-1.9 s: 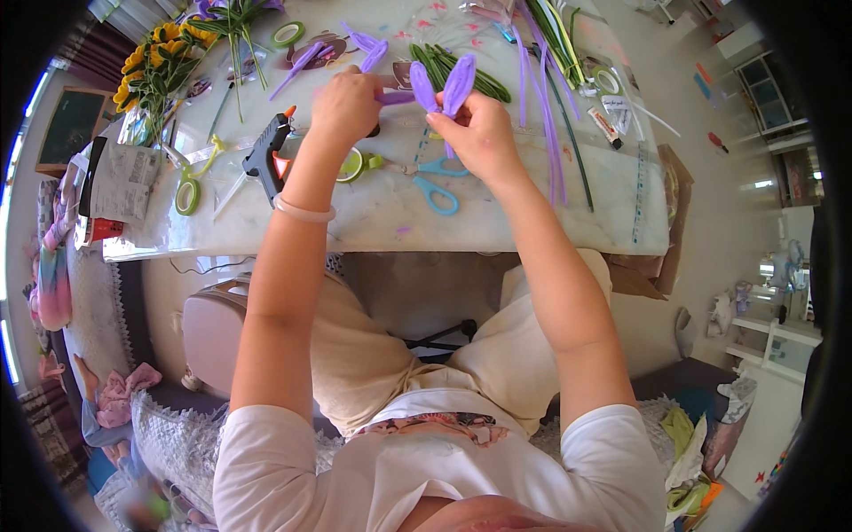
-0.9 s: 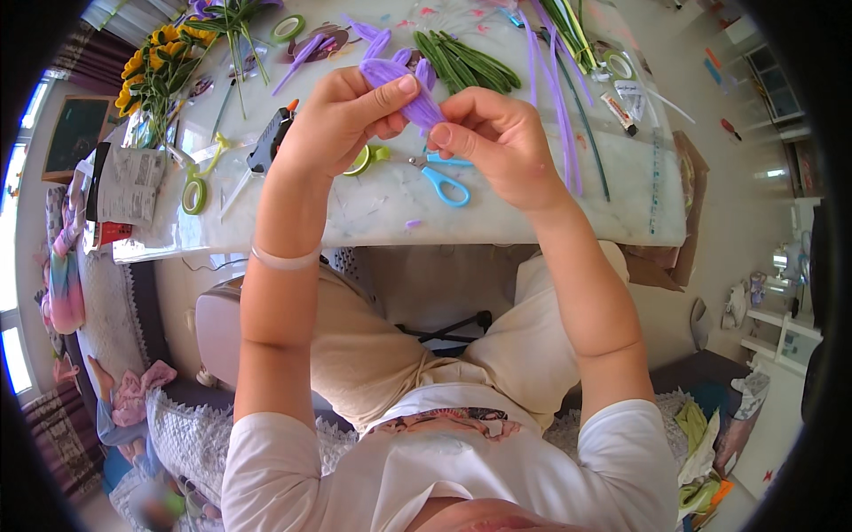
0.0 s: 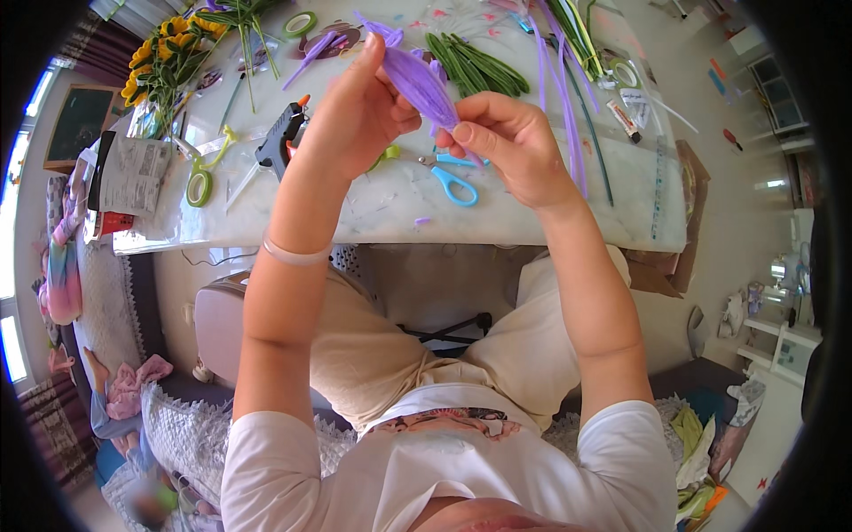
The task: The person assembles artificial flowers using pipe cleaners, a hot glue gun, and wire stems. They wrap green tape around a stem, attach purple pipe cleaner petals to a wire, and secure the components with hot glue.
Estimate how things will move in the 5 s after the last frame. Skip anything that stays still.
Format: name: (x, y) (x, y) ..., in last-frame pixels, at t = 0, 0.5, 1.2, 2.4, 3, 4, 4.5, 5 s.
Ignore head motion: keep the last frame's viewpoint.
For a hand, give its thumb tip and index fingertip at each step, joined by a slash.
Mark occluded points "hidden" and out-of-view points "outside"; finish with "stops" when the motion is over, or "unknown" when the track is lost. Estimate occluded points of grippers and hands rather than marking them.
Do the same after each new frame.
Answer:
purple pipe cleaner petal: (318, 48) (318, 48) (318, 48) (318, 48) (318, 48) (318, 48) (330, 50) (333, 30)
purple pipe cleaner petal: (421, 88) (422, 93) (416, 115) (416, 115) hidden hidden hidden hidden
purple pipe cleaner petal: (393, 40) (393, 40) (394, 28) (419, 90) (422, 117) hidden hidden hidden
purple pipe cleaner petal: (377, 29) (377, 29) (377, 29) (377, 29) (392, 26) (431, 97) (413, 93) (423, 98)
left hand: (388, 45)/(414, 76) (409, 64)/(426, 94) (393, 47)/(381, 46) (383, 44)/(391, 69) (370, 26)/(375, 23) (406, 61)/(413, 89) (326, 44)/(322, 41) (324, 45)/(320, 43)
right hand: (458, 130)/(443, 121) (445, 136)/(433, 126) (460, 110)/(463, 95) (445, 137)/(447, 132) (448, 120)/(454, 111) (450, 139)/(452, 134) (430, 131)/(434, 116) (448, 110)/(449, 95)

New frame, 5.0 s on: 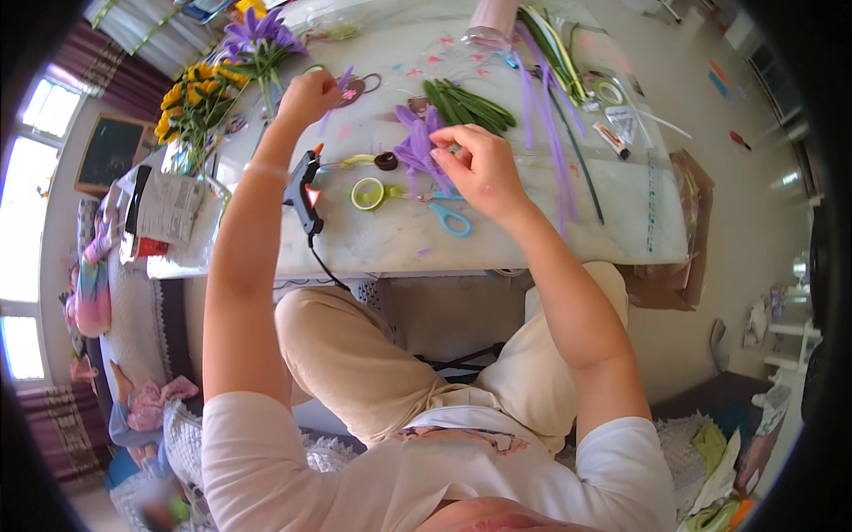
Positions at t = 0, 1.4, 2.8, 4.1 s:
purple pipe cleaner petal: (343, 82) (393, 162) stops
left hand: (336, 97)/(333, 95) (393, 139)/(406, 160) (378, 146)/(406, 159) (365, 130)/(375, 165)
right hand: (438, 152)/(439, 139) (425, 179)/(424, 178) (435, 185)/(424, 180) (433, 184)/(422, 183)

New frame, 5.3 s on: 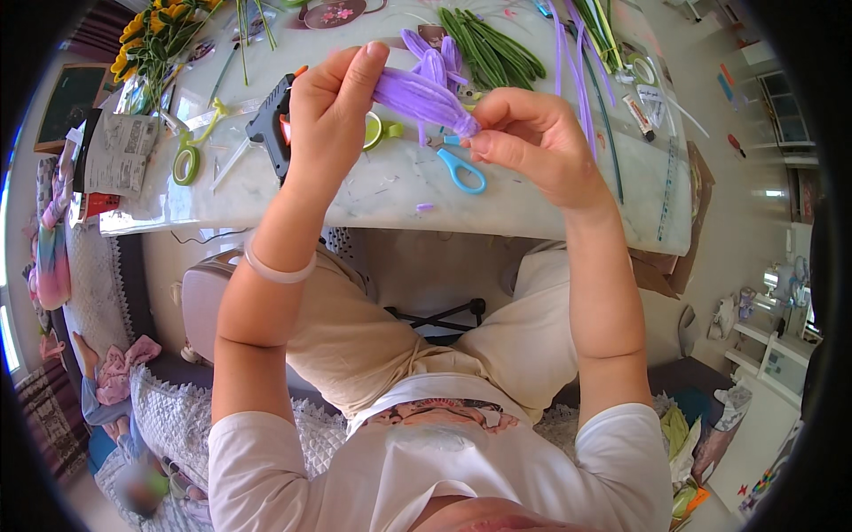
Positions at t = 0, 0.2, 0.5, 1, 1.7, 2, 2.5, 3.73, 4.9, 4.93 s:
dark green wire stem: hidden hidden hidden hidden hidden hidden (632, 155) (467, 148) (472, 82) (473, 82)
purple pipe cleaner petal: (418, 97) (422, 95) (432, 102) (404, 96) (439, 77) (413, 81) (395, 83) stops
left hand: (374, 53)/(393, 65) (375, 53)/(381, 70) (389, 53)/(363, 88) (364, 51)/(386, 83) (427, 111)/(429, 100) (404, 80)/(405, 96) (464, 76)/(458, 54) (358, 30)/(366, 38) (391, 53)/(391, 48) (391, 57)/(392, 54)
right hand: (479, 144)/(472, 139) (476, 134)/(473, 129) (467, 137)/(468, 132) (462, 138)/(453, 125) (441, 127)/(434, 126) (537, 81)/(543, 71) (619, 135)/(624, 133) (468, 158)/(475, 169) (450, 94)/(465, 94) (451, 91)/(465, 91)

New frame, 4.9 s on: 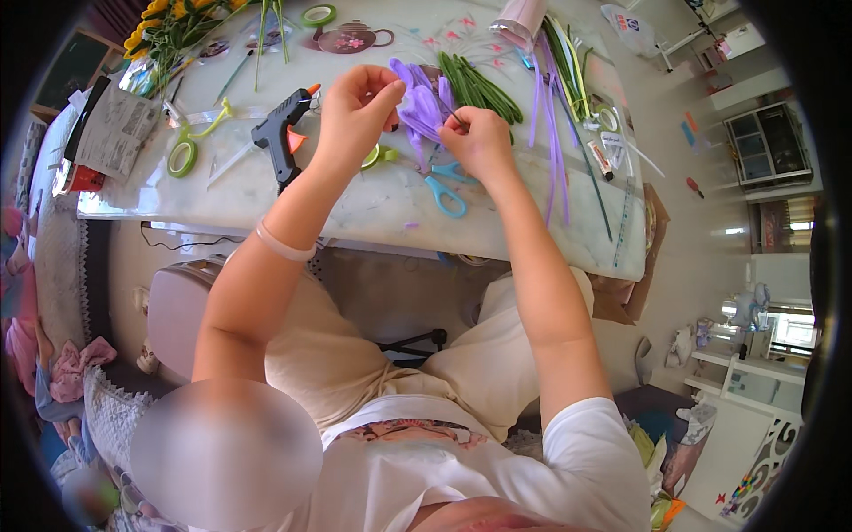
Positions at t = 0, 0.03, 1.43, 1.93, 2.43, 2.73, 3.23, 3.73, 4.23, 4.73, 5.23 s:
dark green wire stem: (459, 121) (461, 121) (489, 132) (514, 142) (491, 131) (489, 137) (482, 138) (478, 138) (482, 142) (477, 142) (493, 149)
purple pipe cleaner petal: (418, 114) (420, 110) (415, 95) (432, 108) (432, 116) (419, 111) (396, 110) (391, 107) (410, 126) (396, 98) (168, 90)
left hand: (401, 85)/(400, 81) (401, 88)/(400, 87) (426, 125)/(430, 121) (406, 88)/(411, 103) (384, 75)/(407, 99) (371, 68)/(390, 110) (380, 76)/(391, 89) (390, 82)/(406, 99) (410, 99)/(417, 138) (417, 149)/(428, 132) (222, 97)/(230, 87)
right hand: (439, 129)/(452, 131) (441, 126)/(453, 128) (489, 119)/(455, 140) (459, 140)/(475, 142) (469, 141)/(457, 140) (467, 148)/(447, 141) (457, 156)/(447, 146) (439, 160)/(441, 147) (439, 171)/(441, 157) (438, 158)/(436, 149) (445, 98)/(458, 83)

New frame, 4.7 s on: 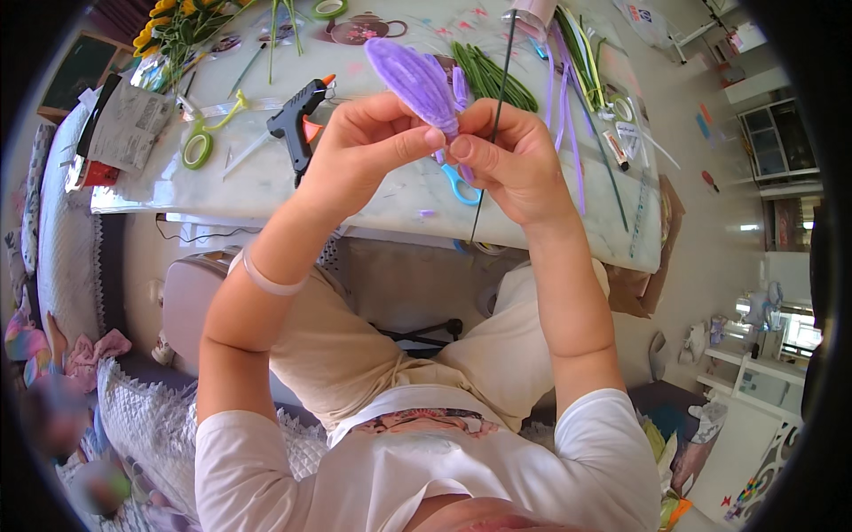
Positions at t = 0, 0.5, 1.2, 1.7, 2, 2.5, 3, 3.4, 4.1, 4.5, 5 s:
black hot glue gun: (294, 120) (294, 120) (314, 106) (427, 203) (433, 204) (432, 205) (432, 206) (429, 208) (421, 214) (418, 214) (409, 212)
dark green wire stem: (494, 130) (510, 138) (510, 174) stops
purple pipe cleaner petal: (414, 82) (212, 62) (183, 86) (341, 96) (349, 99) (348, 102) (352, 105) (345, 112) (319, 113) (316, 115) (304, 111)
left hand: (434, 136)/(445, 119) (237, 88)/(245, 78) (202, 119)/(206, 108) (347, 153)/(353, 144) (355, 157)/(358, 148) (357, 158)/(360, 151) (361, 160)/(364, 142) (346, 145)/(361, 143) (324, 138)/(328, 138) (319, 136)/(322, 136) (304, 131)/(313, 130)
right hand: (456, 145)/(453, 136) (462, 87)/(474, 73) (329, 147)/(347, 112) (410, 238)/(418, 221) (418, 240)/(424, 230) (418, 238)/(425, 225) (419, 236)/(425, 227) (417, 239)/(424, 231) (409, 248)/(425, 240) (406, 244)/(424, 239) (401, 245)/(423, 239)

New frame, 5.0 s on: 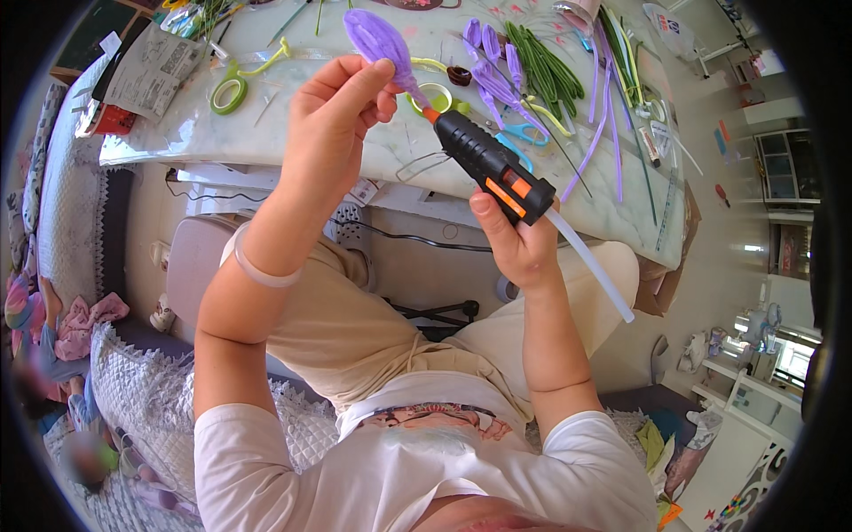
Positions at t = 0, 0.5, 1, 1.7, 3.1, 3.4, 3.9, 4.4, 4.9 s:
black hot glue gun: (490, 162) (369, 59) (379, 110) stops
dark green wire stem: (562, 153) (562, 153) (560, 124) (497, 87) (492, 46) (484, 44) (544, 56) (602, 86) (517, 94)
purple pipe cleaner petal: (379, 48) (174, 16) (324, 5) outside outside outside outside outside (389, 32)
left hand: (377, 67)/(385, 69) (192, 25)/(187, 31) (332, 28)/(332, 25) (368, 1)/(373, 7) outside outside (389, 38)/(402, 1) (372, 26)/(382, 57) (379, 29)/(405, 45)
right hand: (467, 200)/(484, 200) (378, 102)/(397, 80) (519, 92)/(526, 91) (503, 109)/(500, 106) (462, 32)/(459, 40) (449, 29)/(450, 41) (506, 38)/(502, 47) (561, 74)/(551, 76) (493, 129)/(484, 129)

